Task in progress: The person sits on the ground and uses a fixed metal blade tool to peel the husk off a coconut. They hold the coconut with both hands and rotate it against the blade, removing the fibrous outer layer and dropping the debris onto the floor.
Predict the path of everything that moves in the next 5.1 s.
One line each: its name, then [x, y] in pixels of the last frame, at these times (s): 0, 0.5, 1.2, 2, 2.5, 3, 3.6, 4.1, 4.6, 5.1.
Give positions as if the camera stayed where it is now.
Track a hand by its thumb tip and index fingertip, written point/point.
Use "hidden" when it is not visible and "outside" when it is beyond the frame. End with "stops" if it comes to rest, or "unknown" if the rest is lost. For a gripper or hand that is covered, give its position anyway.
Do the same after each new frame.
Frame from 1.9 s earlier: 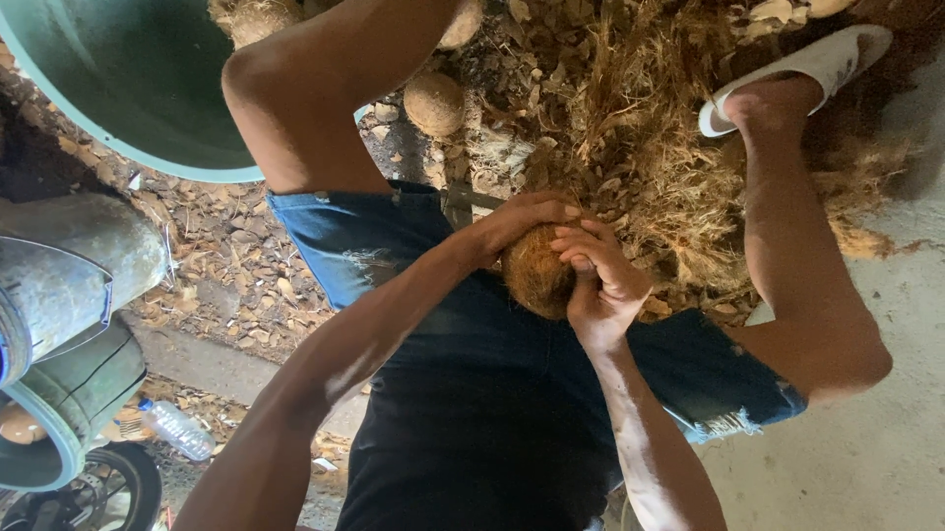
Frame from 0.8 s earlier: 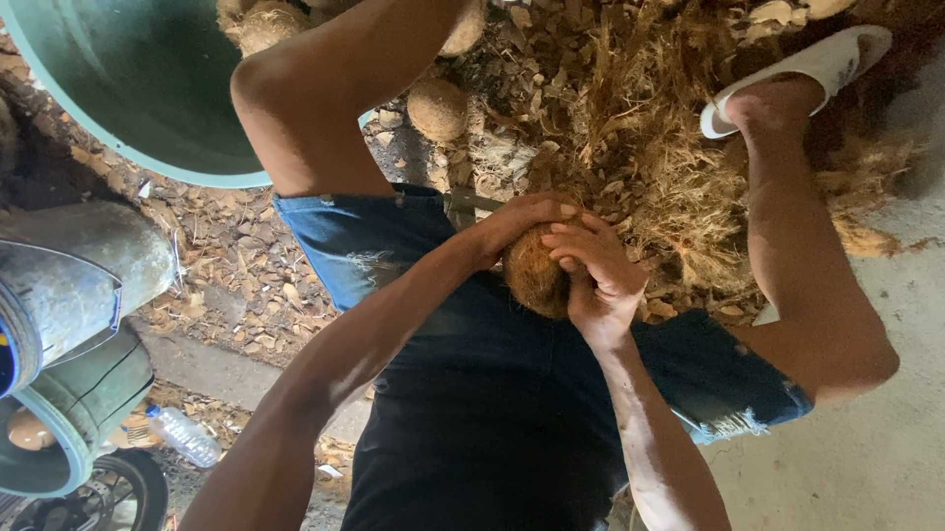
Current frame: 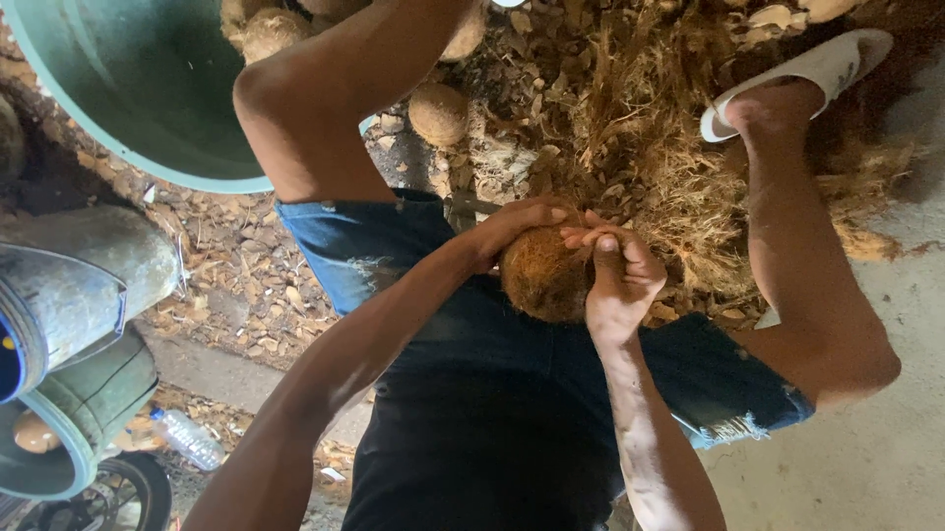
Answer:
brown fibrous coconut: [546, 273] [556, 265] [560, 257] [563, 239] [564, 234] [559, 238] [565, 261] [543, 261] [540, 258] [534, 255]
tuft of husk fibres: [605, 232] [725, 212] [728, 142] [706, 99] [689, 100] hidden hidden hidden hidden hidden
left hand: [572, 213]/[586, 211] [568, 213]/[580, 204] [580, 210]/[588, 206] [572, 197]/[589, 206] [576, 203]/[589, 206] [569, 196]/[588, 206] [567, 202]/[570, 176] [565, 199]/[571, 194] stops
right hand: [607, 233]/[584, 242] [738, 214]/[722, 211] [712, 142]/[724, 128] [712, 106]/[709, 94] [698, 99]/[691, 97] [677, 128]/[680, 137] [623, 211]/[603, 202] [604, 208]/[590, 208] [567, 276]/[572, 239] [531, 277]/[528, 263]

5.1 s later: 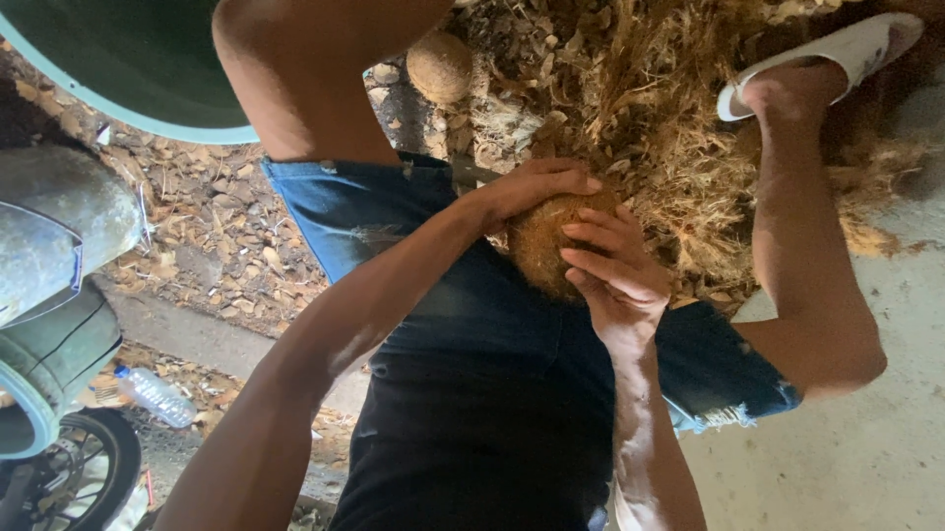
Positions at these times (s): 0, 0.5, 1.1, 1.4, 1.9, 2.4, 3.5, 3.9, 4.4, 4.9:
left hand: [600, 185]/[597, 177] [601, 185]/[597, 177] [601, 187]/[600, 183] [602, 183]/[599, 178] [605, 181]/[599, 174] [598, 176]/[597, 172] [596, 171]/[592, 169] [581, 173]/[585, 174] [575, 178]/[580, 168] [581, 180]/[591, 171]
right hand: [563, 267]/[563, 252] [576, 261]/[579, 254] [571, 266]/[571, 253] [576, 258]/[572, 251] [596, 244]/[592, 237] [573, 256]/[573, 241] [580, 244]/[576, 219] [597, 216]/[585, 215] [617, 226]/[596, 226] [593, 261]/[592, 221]

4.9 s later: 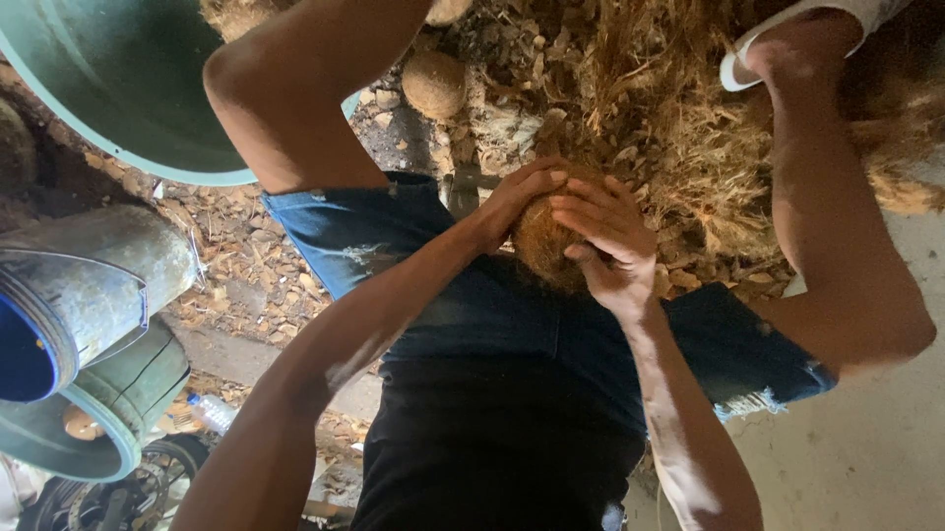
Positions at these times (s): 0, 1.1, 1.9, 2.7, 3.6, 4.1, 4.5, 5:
brown fibrous coconut: [561, 230] [569, 237] [568, 237] [573, 232] [573, 202] [573, 194] [573, 194] [570, 205]
tuft of husk fibres: hidden hidden [638, 206] [756, 139] [756, 5] outside outside hidden
left hand: [559, 172]/[574, 162] [573, 193]/[578, 163] [576, 195]/[577, 161] [573, 192]/[588, 166] [573, 170]/[593, 158] [577, 160]/[591, 160] [577, 165]/[589, 159] [575, 168]/[583, 164]
right hand: [563, 249]/[558, 210] [604, 270]/[600, 211] [630, 213]/[607, 228] [744, 144]/[726, 154] [758, 6]/[746, 15] outside [722, 0]/[718, 1] [718, 42]/[692, 42]

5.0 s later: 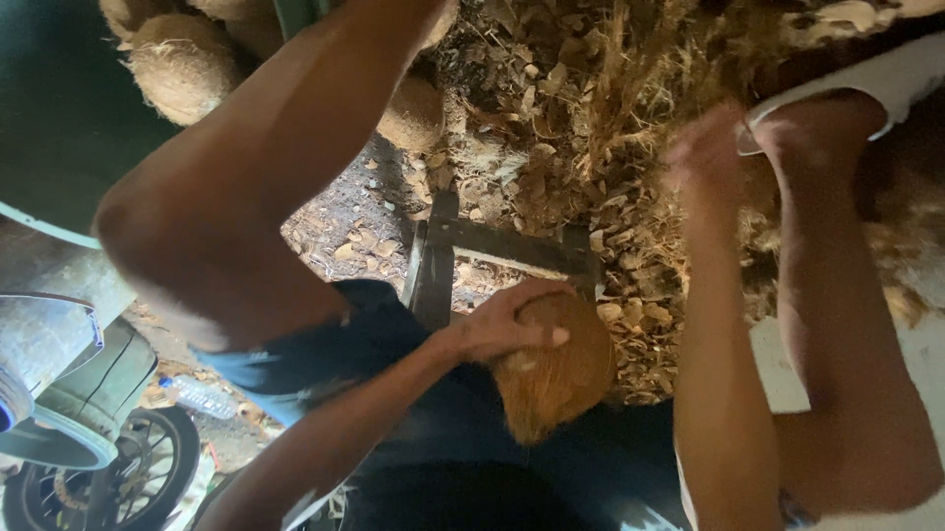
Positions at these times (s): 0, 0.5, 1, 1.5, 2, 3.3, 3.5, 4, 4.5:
brown fibrous coconut: [555, 360] [564, 383] [567, 370] [532, 411] [525, 397] [520, 421] [519, 423] [522, 417] [520, 424]
left hand: [564, 338]/[574, 292] [552, 360]/[564, 287] [548, 393]/[561, 321] [549, 411]/[558, 336] [547, 371]/[561, 326] [549, 369]/[563, 335] [546, 365]/[562, 331] [548, 356]/[560, 323] [547, 365]/[561, 334]
right hand: [738, 154]/[709, 136] [624, 333]/[584, 290] [653, 315]/[627, 270] [581, 406]/[581, 325] [532, 471]/[527, 455] [519, 479]/[506, 480] [510, 491]/[501, 493] [510, 485]/[506, 487] [507, 493]/[497, 495]

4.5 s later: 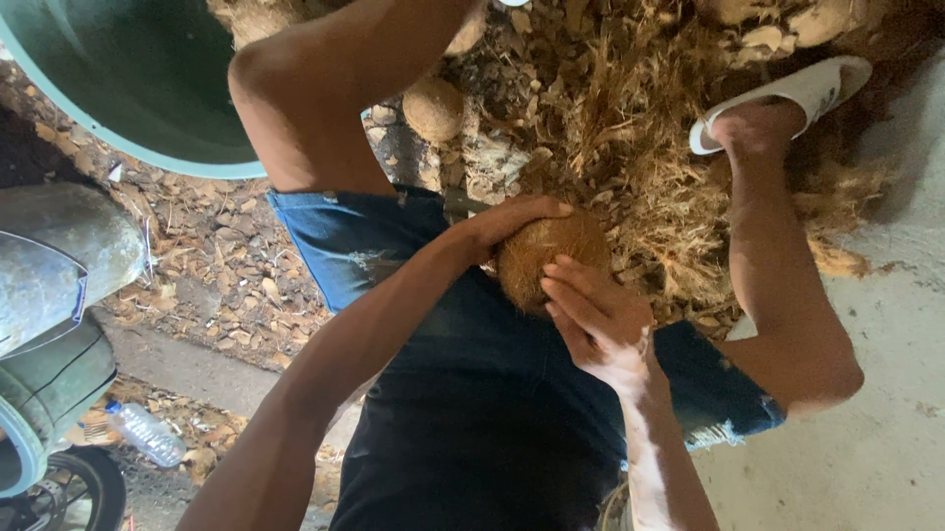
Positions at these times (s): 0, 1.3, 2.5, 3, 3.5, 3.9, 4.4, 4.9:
brown fibrous coconut: [551, 260] [553, 256] [566, 265] [572, 262] [571, 261] [573, 262] [569, 258] [564, 258]
left hand: [574, 207]/[577, 218] [570, 201]/[574, 215] [555, 195]/[563, 215] [551, 190]/[572, 213] [566, 209]/[574, 202] [572, 212]/[573, 201] [579, 212]/[581, 201] [582, 211]/[578, 199]
right hand: [546, 296]/[540, 285] [549, 291]/[551, 266] [552, 315]/[569, 262] [578, 276]/[562, 270] [607, 274]/[579, 274] [619, 279]/[589, 276] [583, 285]/[569, 262] [637, 266]/[601, 273]

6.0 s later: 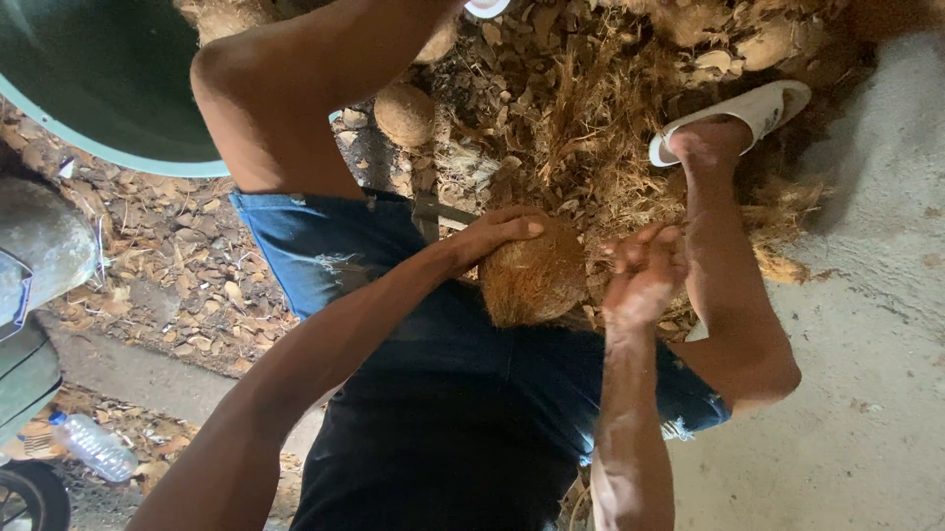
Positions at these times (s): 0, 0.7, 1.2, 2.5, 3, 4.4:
brown fibrous coconut: [533, 270] [532, 272] [531, 260] [539, 240] [536, 251] [517, 270]
tuft of husk fibres: [653, 236] [799, 181] [788, 91] [643, 66] hidden hidden
left hand: [541, 227]/[548, 214] [534, 224]/[542, 212] [539, 217]/[550, 216] [541, 208]/[549, 213] [542, 211]/[546, 216] [531, 216]/[534, 210]
right hand: [673, 231]/[646, 238] [821, 187]/[784, 208] [791, 91]/[775, 89] [639, 78]/[645, 69] [654, 66]/[654, 76] [565, 239]/[563, 238]

